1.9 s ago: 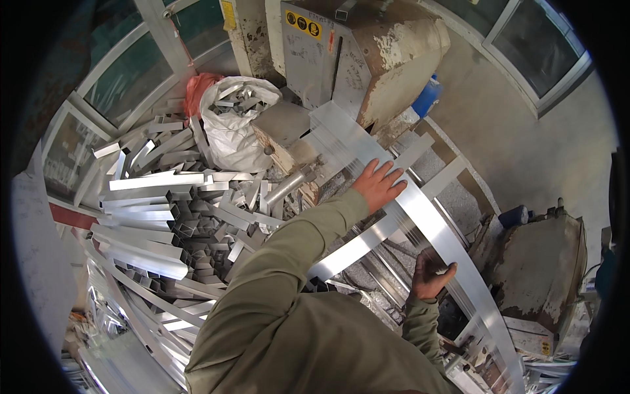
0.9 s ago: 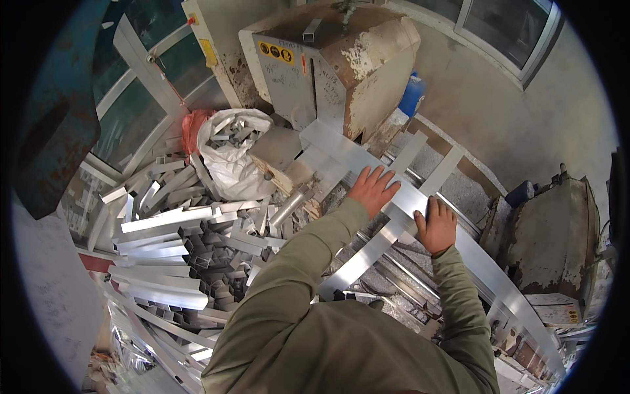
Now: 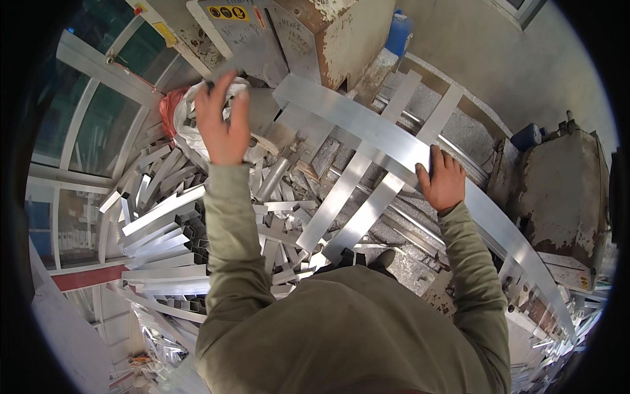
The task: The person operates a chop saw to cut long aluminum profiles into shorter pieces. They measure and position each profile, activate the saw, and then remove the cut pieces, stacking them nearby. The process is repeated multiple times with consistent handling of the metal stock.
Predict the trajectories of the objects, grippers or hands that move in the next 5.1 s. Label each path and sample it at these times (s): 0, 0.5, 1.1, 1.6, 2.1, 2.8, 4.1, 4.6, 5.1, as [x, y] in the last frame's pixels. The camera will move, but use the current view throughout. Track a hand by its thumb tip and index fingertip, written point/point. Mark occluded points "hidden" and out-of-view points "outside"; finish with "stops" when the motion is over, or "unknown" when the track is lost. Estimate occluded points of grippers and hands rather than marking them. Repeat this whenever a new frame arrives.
long stack of aluminum profiles: [472, 202] [472, 200] [482, 218] [512, 243] [515, 246] [521, 248] [516, 238] [517, 240] [507, 223]
narrow aluminum spacer block: [222, 75] [293, 112] [294, 119] [305, 122] [305, 122] [305, 122] hidden hidden hidden
wide aluminum spacer block: hidden hidden hidden [598, 260] [598, 260] [534, 300] [528, 280] stops
left hand: [245, 92]/[237, 73] [301, 129]/[305, 113] [303, 137]/[307, 121] [408, 195]/[429, 159] [408, 180]/[428, 144] [405, 175]/[426, 139] [397, 164]/[421, 130] [401, 170]/[421, 133] [403, 163]/[424, 129]
right hand: [420, 166]/[436, 147] [420, 166]/[436, 147] [414, 169]/[432, 152] [424, 164]/[434, 150] [579, 249]/[588, 252] [533, 297]/[539, 294] [440, 356]/[440, 359] [447, 351]/[438, 353] [448, 346]/[439, 347]

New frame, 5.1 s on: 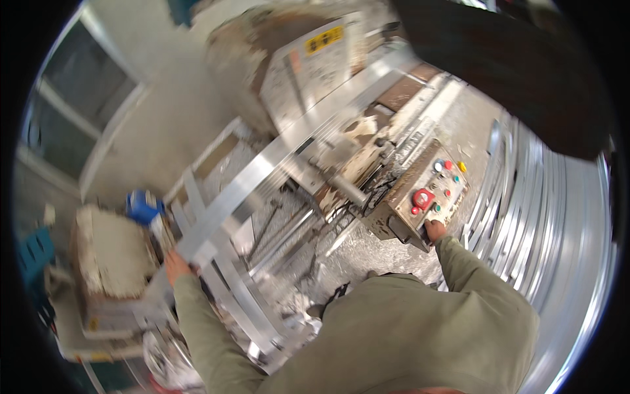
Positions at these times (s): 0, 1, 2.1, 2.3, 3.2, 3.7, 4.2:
left hand: [193, 268]/[169, 249] [203, 253]/[180, 239] [199, 241]/[188, 236] stops
right hand: [426, 219]/[427, 228] [443, 194]/[453, 182] [450, 184]/[449, 173] stops

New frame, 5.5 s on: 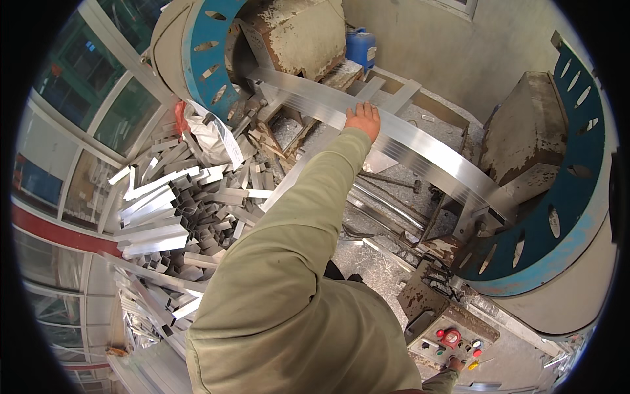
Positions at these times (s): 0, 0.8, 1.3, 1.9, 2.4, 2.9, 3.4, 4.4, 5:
shorter stack of aluminum profiles: hidden hidden [399, 141] [399, 141] [399, 141] [399, 141] [399, 141] [365, 129] [377, 142]
wide aluminum spacer block: [496, 215] [496, 215] [496, 215] [493, 215] [490, 220] [558, 186] hidden hidden hidden
left hand: [371, 122]/[372, 106] [371, 123]/[370, 107] [363, 136]/[369, 106] [363, 134]/[369, 106] [362, 134]/[368, 106] [362, 134]/[367, 107] [371, 129]/[370, 114] [241, 69]/[237, 63] [318, 89]/[322, 74]
right hand: [453, 356]/[462, 355] [425, 346]/[428, 345] [446, 326]/[448, 329] [481, 230]/[493, 216] [485, 232]/[487, 226] [565, 204]/[564, 204] [511, 146]/[509, 149] [415, 131]/[425, 139] [415, 131]/[424, 131]

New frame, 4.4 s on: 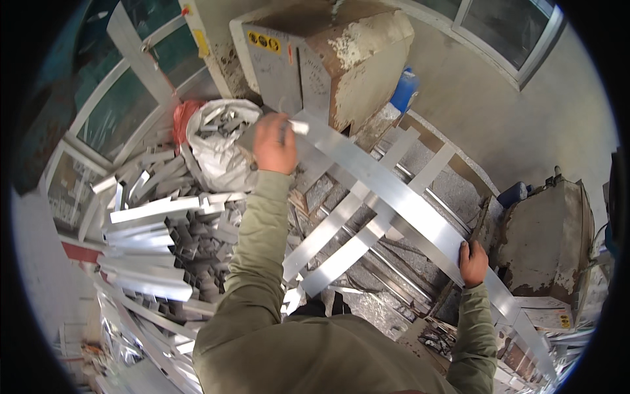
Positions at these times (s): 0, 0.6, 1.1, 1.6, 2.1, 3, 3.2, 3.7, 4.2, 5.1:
shorter stack of aluminum profiles: [399, 197] [413, 221] [416, 219] [416, 212] [373, 212] [387, 208] [387, 207] [386, 210] [380, 227] [380, 227]
left hand: [289, 125]/[286, 113] [384, 177]/[393, 158] [382, 181]/[388, 165] [364, 170]/[374, 149] [148, 194]/[160, 184] [290, 294]/[302, 291] [295, 289]/[303, 286] [283, 273]/[290, 277] [281, 250]/[272, 235] [329, 265]/[322, 246]
right hand: [466, 244]/[470, 250] [468, 247]/[473, 245] [433, 242]/[420, 239] [426, 229]/[417, 229] [391, 235]/[378, 226] [415, 199]/[405, 200] [413, 198]/[402, 199] [384, 257]/[381, 254] [514, 340]/[510, 338] [521, 327]/[513, 322]

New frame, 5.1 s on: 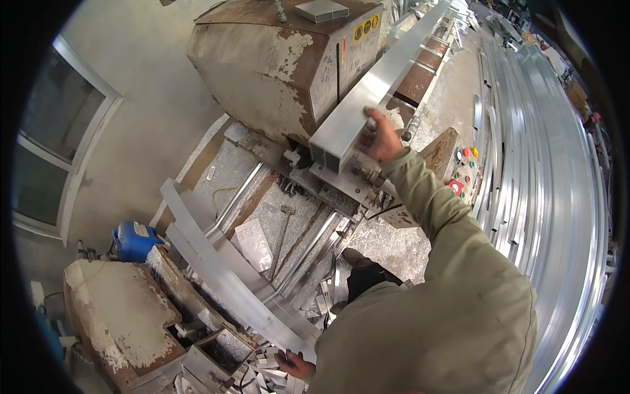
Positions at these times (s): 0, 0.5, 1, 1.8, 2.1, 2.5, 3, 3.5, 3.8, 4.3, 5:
long stack of aluminum profiles: [384, 79] [325, 167] [276, 231] [230, 285] [226, 291] [227, 293] [219, 317] [213, 304] [211, 307] [215, 307] [211, 312]
narrow aluminum spacer block: hidden hidden hidden outside outside outside outside outside [107, 388] outside [189, 385]
left hand: [288, 354]/[274, 354] [296, 378]/[282, 378] [307, 374]/[292, 372] [257, 352]/[229, 352] [220, 331]/[197, 324] [208, 335]/[192, 328] [208, 335]/[192, 330] [195, 350]/[170, 350] [109, 379]/[109, 390] outside [190, 378]/[178, 382]
right hand: [365, 110]/[359, 117] [250, 272]/[250, 271] [287, 252]/[283, 250] [248, 267]/[248, 280] [246, 264]/[247, 279] [247, 268]/[251, 278] [223, 325]/[205, 313] [210, 317]/[201, 297] [211, 319]/[206, 299] stops

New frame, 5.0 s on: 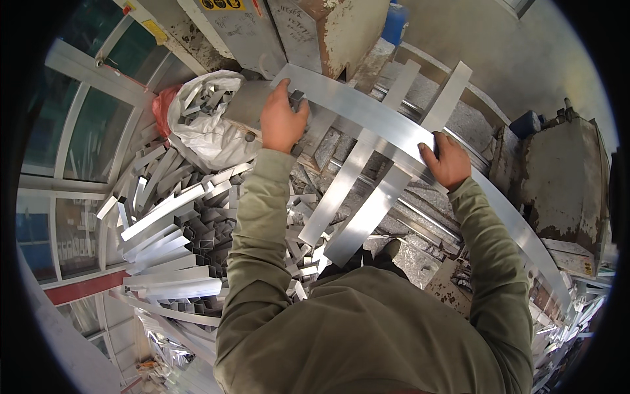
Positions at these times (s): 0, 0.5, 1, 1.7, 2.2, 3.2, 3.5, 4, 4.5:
long stack of aluminum profiles: [433, 150] [431, 147] [499, 211] [509, 224] [508, 221] stops
narrow aluminum spacer block: [295, 100] [300, 103] [306, 114] [306, 114] hidden hidden hidden hidden hidden
wide aluminum spacer block: hidden hidden hidden [605, 253] [594, 278] [534, 272] [533, 271] [527, 280] [525, 276]
left hand: [304, 102]/[287, 82] [308, 106]/[289, 87] [423, 136]/[420, 105] [455, 152]/[453, 132] [450, 144]/[448, 127] [450, 143]/[445, 127] stops
right hand: [423, 146]/[436, 140] [422, 145]/[435, 140] [414, 147]/[429, 144] [594, 238]/[600, 246] [588, 286]/[590, 284] [532, 267]/[538, 271] [532, 264]/[539, 268] [538, 280]/[531, 278] [537, 270]/[531, 268]

